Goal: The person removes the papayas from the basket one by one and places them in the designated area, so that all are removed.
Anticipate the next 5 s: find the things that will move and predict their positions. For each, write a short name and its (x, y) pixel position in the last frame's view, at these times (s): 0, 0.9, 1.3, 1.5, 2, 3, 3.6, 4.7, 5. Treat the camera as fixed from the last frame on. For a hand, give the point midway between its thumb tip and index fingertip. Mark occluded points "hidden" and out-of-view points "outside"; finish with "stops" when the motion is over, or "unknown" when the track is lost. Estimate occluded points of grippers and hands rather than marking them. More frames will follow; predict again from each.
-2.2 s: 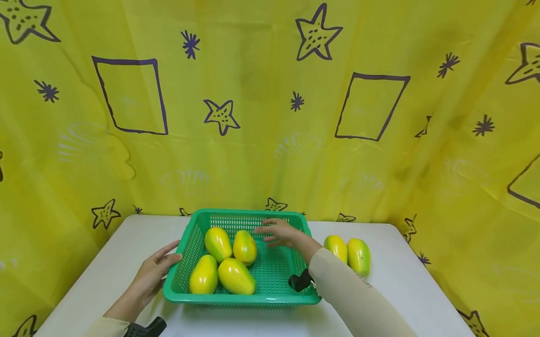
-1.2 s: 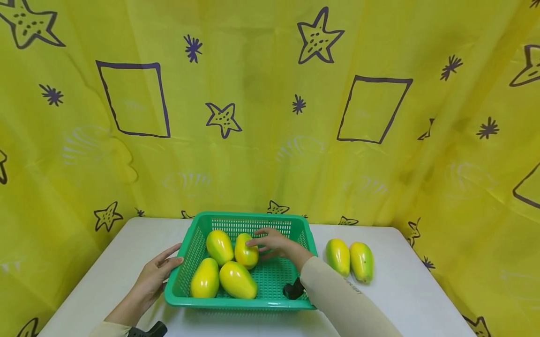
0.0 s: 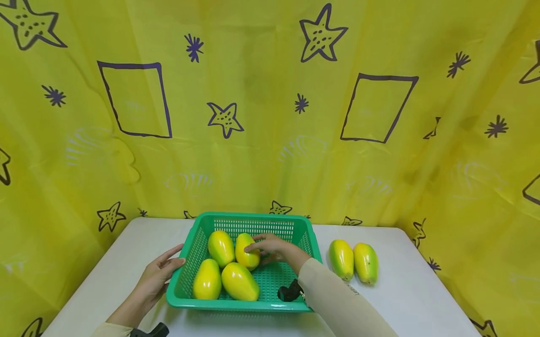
yellow-green papaya: (247, 252) (252, 245) (260, 245) (263, 247) (275, 250) (301, 246) (324, 239) (371, 234) (381, 237)
right hand: (252, 246) (259, 241) (266, 239) (269, 241) (281, 243) (310, 240) (332, 235) (383, 230) (393, 233)

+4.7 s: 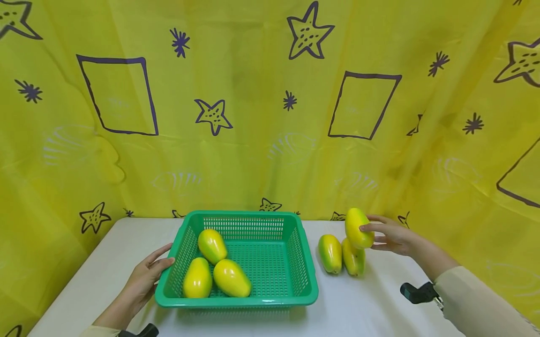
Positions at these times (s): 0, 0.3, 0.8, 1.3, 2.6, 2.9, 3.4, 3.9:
yellow-green papaya: (359, 228) (367, 231) (378, 242) (383, 252) (378, 260) stops
right hand: (370, 224) (379, 227) (390, 237) (392, 247) (386, 256) (386, 256) (385, 255) (388, 252)

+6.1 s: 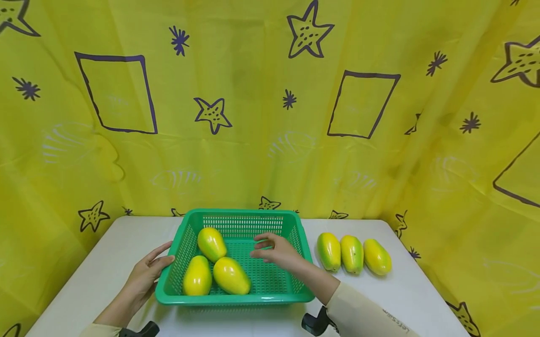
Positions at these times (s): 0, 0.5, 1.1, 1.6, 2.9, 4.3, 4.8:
yellow-green papaya: (231, 276) (231, 276) (231, 276) (232, 277) (233, 277) (238, 267) (252, 265)
right hand: (256, 248) (242, 259) (236, 266) (234, 272) (236, 272) (246, 258) (260, 257)

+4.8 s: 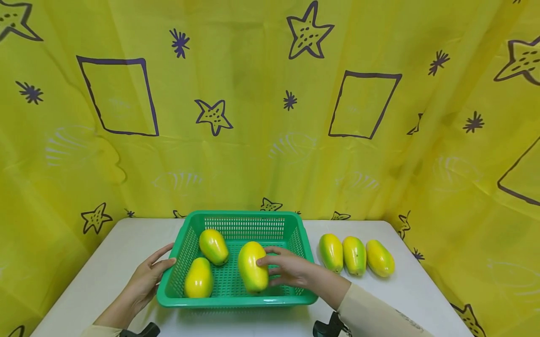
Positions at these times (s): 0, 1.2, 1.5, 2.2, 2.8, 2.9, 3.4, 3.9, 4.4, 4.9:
yellow-green papaya: (253, 267) (284, 267) (297, 261) (315, 267) (330, 274) (332, 275) (341, 281) (343, 289) (343, 293) (343, 297)
right hand: (261, 259) (295, 255) (308, 249) (327, 255) (343, 263) (346, 265) (356, 273) (355, 280) (355, 284) (353, 287)

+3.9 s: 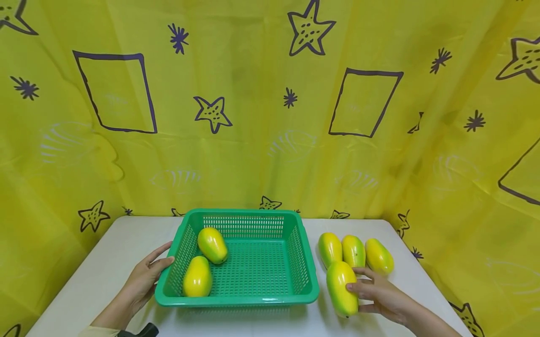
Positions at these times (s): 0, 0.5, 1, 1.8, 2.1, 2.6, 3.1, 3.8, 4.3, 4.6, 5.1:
right hand: (355, 280) (354, 283) (353, 286) (352, 286) (352, 286) (353, 286) (356, 288) (358, 269) (317, 256) (282, 243) (249, 227)

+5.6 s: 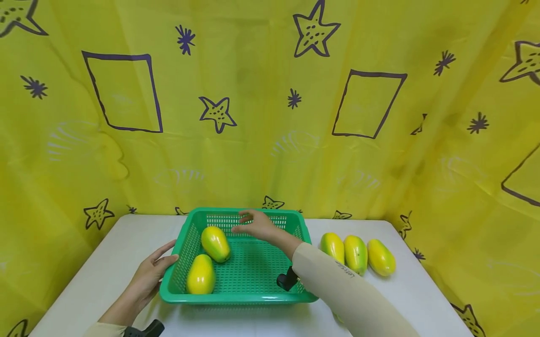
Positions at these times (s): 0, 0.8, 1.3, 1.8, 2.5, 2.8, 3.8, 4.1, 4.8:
right hand: (238, 222) (225, 229) (222, 232) (220, 235) (219, 237) (218, 238) (220, 238) (220, 238) (225, 235)

